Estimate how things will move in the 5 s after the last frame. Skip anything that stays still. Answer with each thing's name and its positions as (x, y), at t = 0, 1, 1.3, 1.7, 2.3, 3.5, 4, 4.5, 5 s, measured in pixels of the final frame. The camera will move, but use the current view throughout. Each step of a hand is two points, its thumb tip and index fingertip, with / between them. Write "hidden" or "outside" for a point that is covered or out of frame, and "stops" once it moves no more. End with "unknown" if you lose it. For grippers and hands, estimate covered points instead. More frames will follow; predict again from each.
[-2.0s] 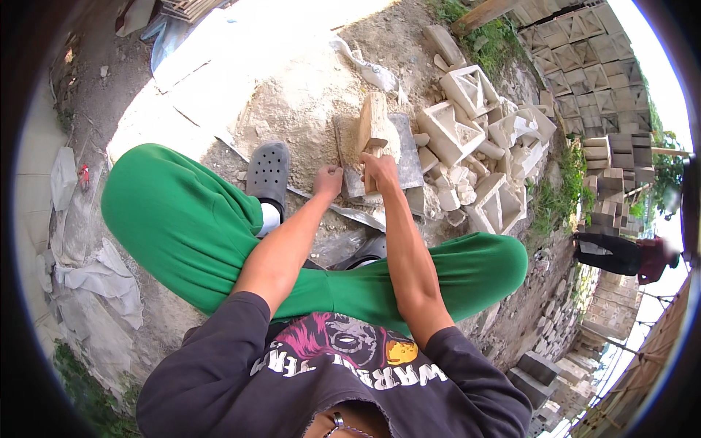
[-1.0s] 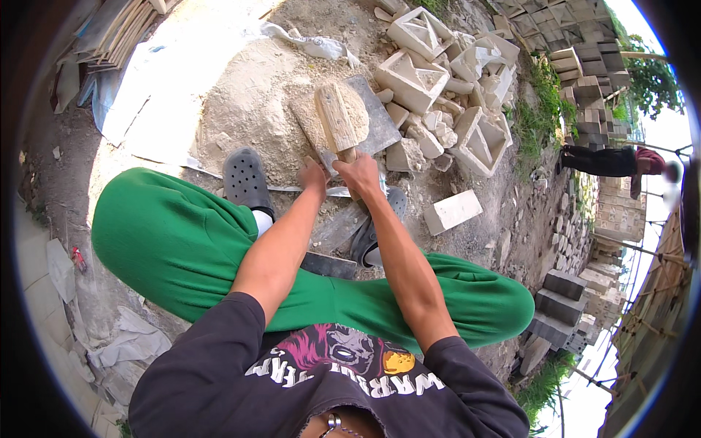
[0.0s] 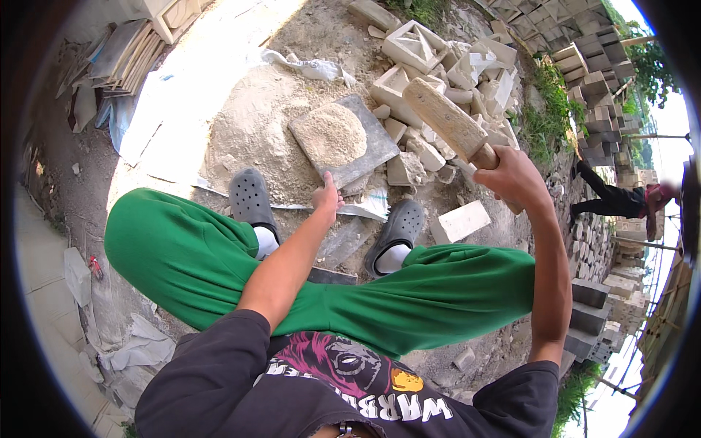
wooden mallet: (447, 120) (450, 127) (455, 137) (451, 140) (453, 149) (455, 156) (426, 204) (422, 210) (396, 175)
dark gray square tile: (344, 140) (339, 86) (335, 78) (339, 79) (331, 136) (338, 146) stops
left hand: (327, 172)/(337, 190) (289, 85)/(298, 89) (285, 79)/(291, 84) (290, 89)/(295, 97) (305, 165)/(303, 172) (310, 175)/(296, 167) (338, 169)/(337, 175) (362, 155)/(359, 161) (393, 138)/(394, 133)
right hand: (479, 177)/(489, 172) (491, 178)/(497, 171) (491, 184)/(499, 176) (489, 185)/(498, 176) (490, 191)/(500, 184) (488, 196)/(500, 192) (470, 226)/(472, 220) (458, 228)/(456, 221) (421, 200)/(421, 192)

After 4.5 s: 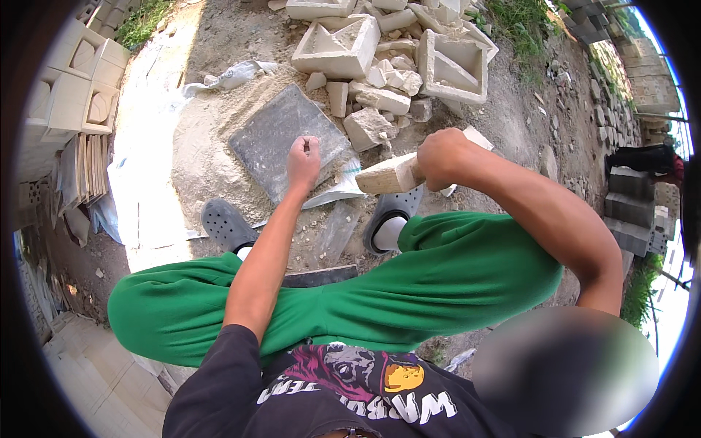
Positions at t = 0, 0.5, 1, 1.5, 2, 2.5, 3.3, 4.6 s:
wooden mallet: (391, 175) (351, 146) (352, 148) (359, 147) (335, 122) (343, 109) (342, 108) (359, 125)
left hand: (311, 138)/(314, 145) (325, 110)/(326, 103) (327, 118)/(329, 112) (367, 87)/(367, 82) (391, 79)/(388, 75) (394, 67)/(391, 62) (410, 52)/(409, 44) (421, 18)/(419, 25)
right hand: (441, 182)/(439, 171) (391, 160)/(389, 151) (385, 164)/(386, 148) (384, 166)/(387, 157) (382, 161)/(388, 155) (380, 153)/(391, 159) (377, 155)/(383, 161) (378, 154)/(386, 154)

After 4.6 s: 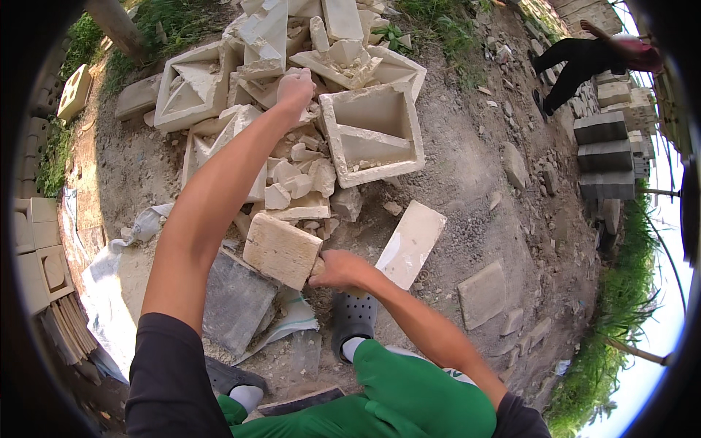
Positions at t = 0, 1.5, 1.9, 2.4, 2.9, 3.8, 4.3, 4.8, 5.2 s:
wooden mallet: (282, 251) (282, 243) (290, 244) (394, 238) (475, 271) (437, 275) (455, 275) (230, 374) (170, 360)
large broken concrete block piece: (337, 66) (349, 54) (220, 158) (221, 295) (270, 213) (285, 187) stops
small beige concrete chunk: hidden hidden hidden hidden hidden (294, 226) (256, 259) (210, 292) (222, 307)
left hand: (311, 71)/(312, 81) (339, 37)/(321, 38) (192, 146)/(181, 147) (201, 306)/(200, 307) (238, 202)/(224, 193) (301, 237)/(269, 215) (265, 260)/(259, 252) (209, 297)/(209, 300) (213, 312)/(190, 297)
right hand: (312, 284)/(324, 267) (307, 281)/(323, 271) (308, 286)/(324, 274) (394, 288)/(402, 283) (457, 313)/(459, 314) (435, 323)/(443, 319) (468, 334)/(482, 308) (335, 409)/(349, 379) (239, 397)/(239, 370)

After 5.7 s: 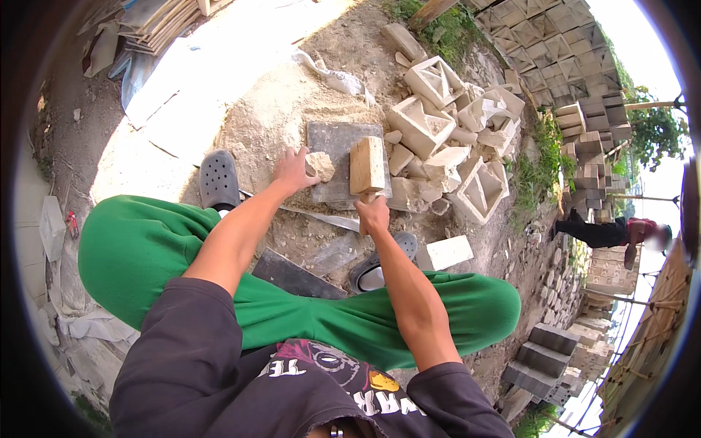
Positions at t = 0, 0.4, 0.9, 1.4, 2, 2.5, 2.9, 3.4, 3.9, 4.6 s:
wooden mallet: (367, 165) (366, 168) (359, 170) (361, 176) (349, 163) (351, 162) (347, 164) (348, 160) (355, 149) (349, 159)
left hand: (317, 180)/(304, 150) (314, 171)/(296, 156) (310, 170)/(291, 158) (316, 171)/(297, 157) (316, 171)/(299, 154) (318, 171)/(300, 157) (317, 170)/(298, 156) (313, 167)/(305, 151) (304, 171)/(308, 159) (308, 170)/(312, 161)
right hand: (356, 203)/(376, 201) (346, 198)/(350, 201) (347, 205)/(351, 214) (349, 209)/(353, 218) (341, 199)/(347, 205) (343, 199)/(347, 204) (339, 199)/(344, 208) (336, 196)/(340, 202) (338, 186)/(340, 193) (332, 192)/(335, 200)

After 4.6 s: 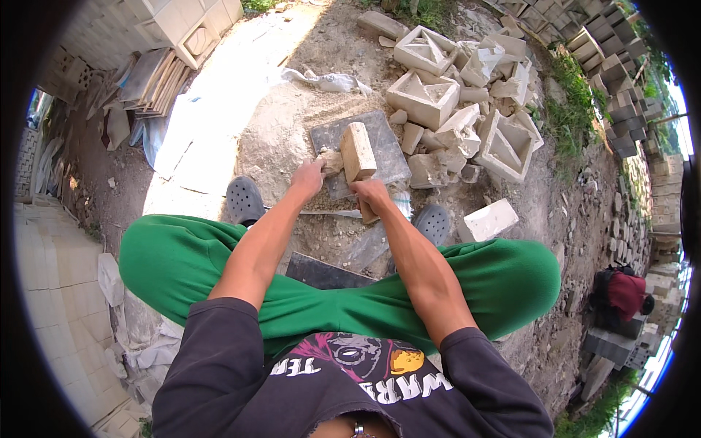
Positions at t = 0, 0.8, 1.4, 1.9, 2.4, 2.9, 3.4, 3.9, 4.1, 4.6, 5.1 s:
wooden mallet: (357, 152) (365, 150) (355, 151) (350, 149) (348, 147) (348, 147) (347, 141) (348, 136) (341, 148) stops

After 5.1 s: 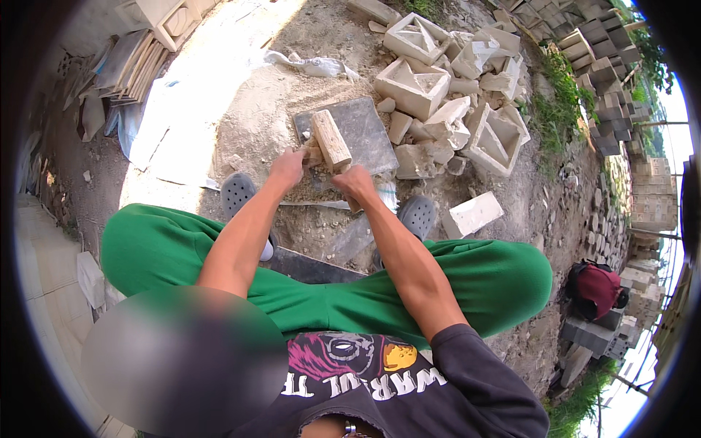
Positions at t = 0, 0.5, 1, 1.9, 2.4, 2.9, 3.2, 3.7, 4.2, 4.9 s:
wooden mallet: (330, 140) (330, 143) (336, 143) (363, 134) (335, 138) (334, 135) (335, 113) (335, 113) (341, 135) (332, 118)
left hand: (299, 167)/(304, 156) (300, 166)/(305, 156) (304, 170)/(305, 157) (324, 157)/(317, 140) (317, 160)/(301, 138) (318, 161)/(302, 142) (311, 159)/(293, 146) (309, 158)/(290, 145) (303, 149)/(292, 129) (297, 146)/(296, 129)
right hand: (337, 181)/(346, 183) (338, 182)/(347, 183) (337, 183)/(346, 189) (352, 170)/(354, 177) (339, 174)/(348, 178) (341, 173)/(354, 176) (339, 158)/(348, 162) (337, 159)/(346, 165) (342, 175)/(348, 181) (335, 161)/(342, 166)

